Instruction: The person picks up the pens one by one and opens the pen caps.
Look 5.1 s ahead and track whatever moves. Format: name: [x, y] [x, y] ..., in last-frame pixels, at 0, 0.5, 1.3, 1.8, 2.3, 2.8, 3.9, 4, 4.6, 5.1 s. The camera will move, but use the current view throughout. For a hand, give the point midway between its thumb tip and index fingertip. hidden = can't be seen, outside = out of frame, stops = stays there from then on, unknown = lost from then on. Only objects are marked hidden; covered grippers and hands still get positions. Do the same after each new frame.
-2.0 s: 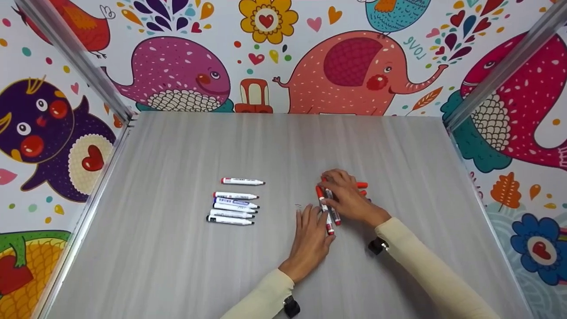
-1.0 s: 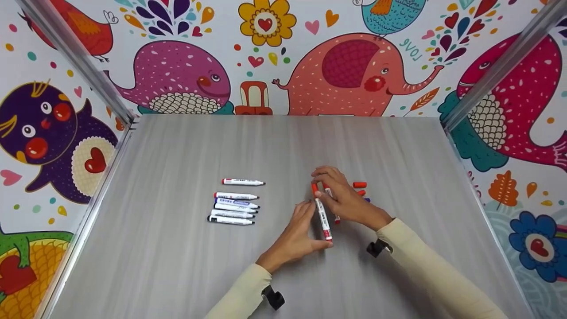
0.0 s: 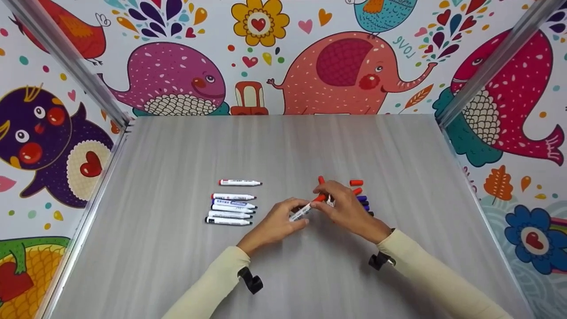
white marker with red end: [299, 214] [301, 208] [302, 211] [301, 207] [297, 206] [280, 195] [256, 182] [254, 181] [242, 178] [240, 176]
red marker cap: [320, 198] [322, 204] [319, 211] [318, 206] [326, 205] [335, 196] [338, 190] [338, 190] [346, 187] [350, 185]
left hand: [310, 217] [307, 214] [309, 217] [304, 216] [302, 211] [285, 201] [261, 188] [259, 188] [246, 184] [243, 181]
right hand: [311, 204] [312, 212] [313, 217] [314, 214] [324, 210] [330, 202] [334, 197] [334, 198] [341, 194] [345, 193]

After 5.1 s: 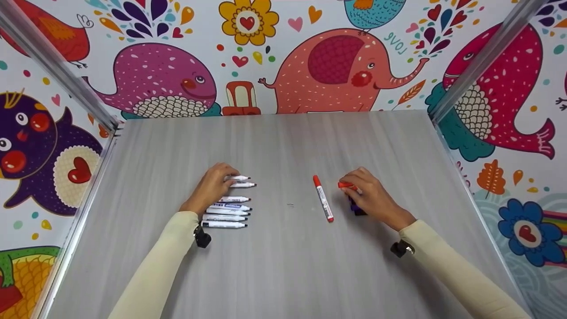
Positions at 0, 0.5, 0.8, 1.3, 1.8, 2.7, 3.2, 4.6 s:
red marker cap: [345, 184] [350, 180] [351, 178] [353, 172] [354, 172] [350, 176] hidden hidden
left hand: [237, 183] [236, 184] [236, 183] [235, 183] [232, 182] [260, 189] [277, 196] [322, 215]
right hand: [340, 192] [345, 188] [346, 186] [350, 179] [351, 178] [350, 181] [342, 181] [320, 187]

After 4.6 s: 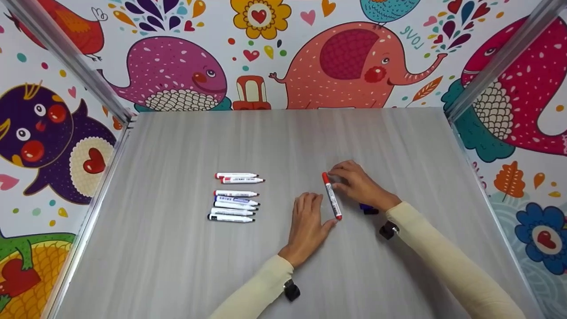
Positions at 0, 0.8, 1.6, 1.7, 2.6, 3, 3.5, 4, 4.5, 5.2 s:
white marker with red end: [334, 201] [330, 198] [323, 204] [322, 205] [311, 204] [306, 201] stops
red marker cap: [326, 178] [323, 174] [321, 179] [321, 180] [323, 186] [325, 192] [325, 195] [323, 199] stops
left hand: [330, 212] [331, 211] [323, 211] [322, 210] [322, 208] [318, 207] [315, 207] [313, 207] [307, 209] [308, 207]
right hand: [329, 184] [325, 186] [322, 185] [320, 186] [318, 193] [319, 201] [318, 205] stops

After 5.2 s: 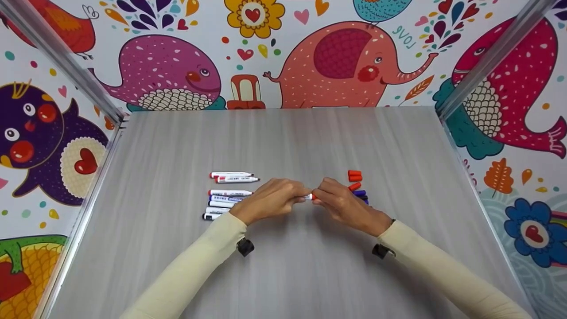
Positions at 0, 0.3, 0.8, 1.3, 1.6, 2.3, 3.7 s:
white marker with red end: [298, 198] [279, 185] [265, 176] [249, 168] [241, 168] [236, 171] [237, 176]
red marker cap: [315, 197] [335, 189] [336, 183] [341, 180] [343, 179] [351, 175] [353, 169]
left hand: [303, 205] [287, 191] [269, 182] [251, 174] [245, 173] [240, 175] [239, 180]
right hand: [313, 205] [330, 197] [332, 189] [337, 185] [340, 184] [347, 182] [352, 173]

